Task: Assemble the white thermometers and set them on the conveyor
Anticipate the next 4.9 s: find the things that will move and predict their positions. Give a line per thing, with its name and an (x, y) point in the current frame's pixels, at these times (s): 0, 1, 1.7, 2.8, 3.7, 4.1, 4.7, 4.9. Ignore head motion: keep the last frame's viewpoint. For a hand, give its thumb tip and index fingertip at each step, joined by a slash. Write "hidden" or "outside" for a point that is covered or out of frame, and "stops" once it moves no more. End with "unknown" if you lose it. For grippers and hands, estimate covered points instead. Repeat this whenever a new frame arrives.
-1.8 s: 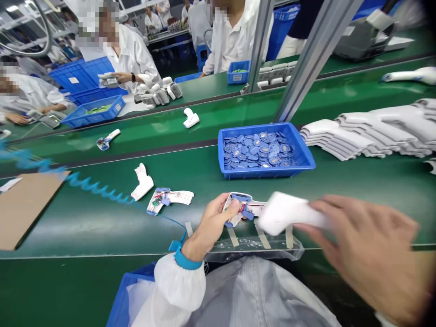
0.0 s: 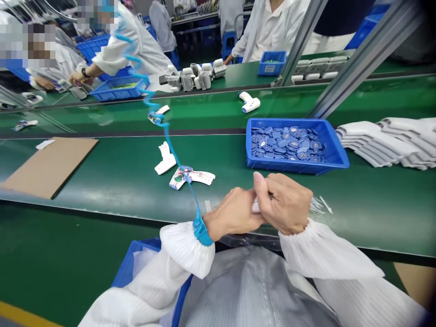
white thermometer body: (257, 206) (257, 188) (252, 181) (280, 161) (285, 190) (272, 190) (286, 202) (280, 200)
left hand: (267, 214)/(264, 209) (268, 200)/(259, 188) (249, 197)/(242, 179) (274, 180)/(270, 174) (262, 174)/(252, 191) (236, 178)/(246, 195) (324, 230)/(294, 195) (315, 213)/(293, 202)
right hand: (256, 175)/(266, 200) (261, 166)/(263, 184) (258, 143)/(253, 144) (285, 169)/(270, 156) (274, 198)/(272, 197) (268, 196)/(270, 216) (288, 219)/(273, 211) (283, 225)/(275, 222)

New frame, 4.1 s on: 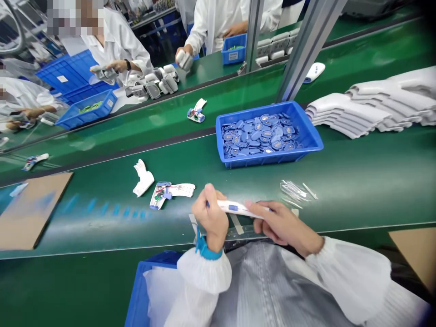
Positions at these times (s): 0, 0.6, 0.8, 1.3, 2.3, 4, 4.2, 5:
white thermometer body: (235, 208) (245, 223) (242, 220) (196, 185) (194, 101) stops
white thermometer body: (197, 112) (197, 112) (197, 112) (197, 112) (210, 80) (232, 193) (233, 192) (217, 205)
left hand: (207, 193)/(223, 208) (289, 251)/(260, 207) (281, 226)/(262, 214) (216, 180)/(211, 182) (196, 101)/(189, 109) (233, 178)/(244, 191) (241, 189)/(244, 189) (238, 203)/(237, 194)
right hand: (246, 203)/(254, 223) (268, 227)/(256, 216) (264, 233)/(259, 228) (225, 196)/(233, 201) (215, 109)/(229, 104) unknown

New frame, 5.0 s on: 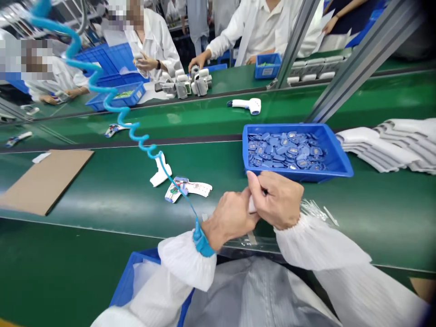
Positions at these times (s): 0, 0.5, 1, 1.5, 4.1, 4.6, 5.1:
white thermometer body: (253, 203) (244, 197) (239, 182) (251, 180) (233, 102) stops
white thermometer body: (117, 129) (117, 129) (117, 129) (117, 129) (195, 114) (290, 200) (329, 214)
left hand: (259, 209)/(257, 199) (245, 209)/(235, 204) (239, 191)/(235, 185) (258, 184)/(256, 176) (185, 130)/(179, 136) (246, 199)/(252, 196) (262, 207)/(267, 210)
right hand: (252, 172)/(259, 197) (251, 155)/(252, 169) (264, 145)/(263, 148) (268, 174)/(263, 173) unknown

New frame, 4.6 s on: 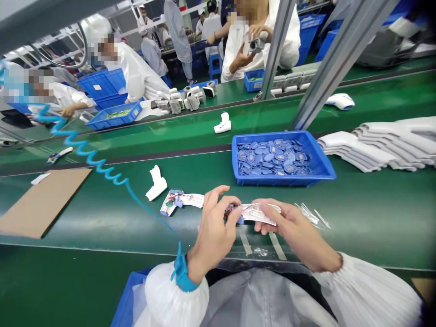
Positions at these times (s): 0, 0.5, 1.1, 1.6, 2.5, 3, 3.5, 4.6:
white thermometer body: (249, 213) (296, 224) (297, 224) (299, 234) (280, 240) (294, 217) (284, 209) (245, 195)
left hand: (236, 210)/(241, 208) (252, 218)/(257, 220) (253, 217)/(257, 221) (246, 218)/(251, 223) (241, 233)/(245, 241) (260, 222)/(250, 210) (249, 216)/(251, 215) (242, 195)/(254, 204)
right hand: (260, 202)/(251, 207) (265, 209)/(256, 217) (264, 213)/(255, 220) (261, 219)/(257, 227) (256, 225)/(249, 236) (283, 216)/(267, 215) (289, 213)/(285, 224) (300, 217)/(296, 203)

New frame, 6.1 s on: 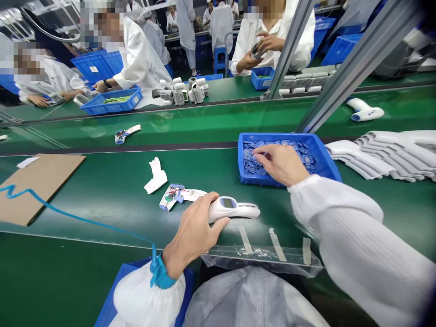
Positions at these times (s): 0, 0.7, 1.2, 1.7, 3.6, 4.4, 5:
white thermometer body: (230, 209) (233, 193) (253, 193) (265, 217) (278, 108) stops
white thermometer body: (127, 134) (127, 134) (127, 134) (127, 134) (188, 108) (256, 201) (254, 194)
small blue cap: hidden (267, 155) (265, 186) hidden hidden hidden hidden
left hand: (228, 218)/(223, 202) (241, 197)/(237, 196) (258, 201)/(258, 187) (238, 192)/(234, 211) (190, 112)/(189, 122) (250, 209)/(252, 204) (243, 201)/(247, 195)
right hand: (251, 157)/(249, 160) (262, 156)/(257, 151) (264, 191)/(256, 181) (257, 221)/(251, 221) unknown

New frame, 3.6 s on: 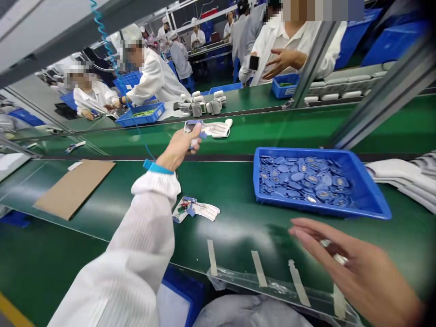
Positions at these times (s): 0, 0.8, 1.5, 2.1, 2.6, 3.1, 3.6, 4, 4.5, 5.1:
white thermometer body: (200, 130) (270, 233) (269, 223) (274, 232) (268, 236) (275, 240) (266, 249) (255, 238) (255, 228) (260, 228)
white casing half: hidden hidden outside (343, 223) (301, 240) hidden hidden hidden hidden hidden
left hand: (204, 128)/(203, 137) (264, 236)/(266, 230) (257, 225)/(262, 219) (265, 224)/(262, 221) (258, 211)/(272, 222) (284, 253)/(275, 234) (280, 255)/(271, 244) (253, 249)/(245, 241) (253, 235)/(250, 224) (267, 231)/(268, 223)

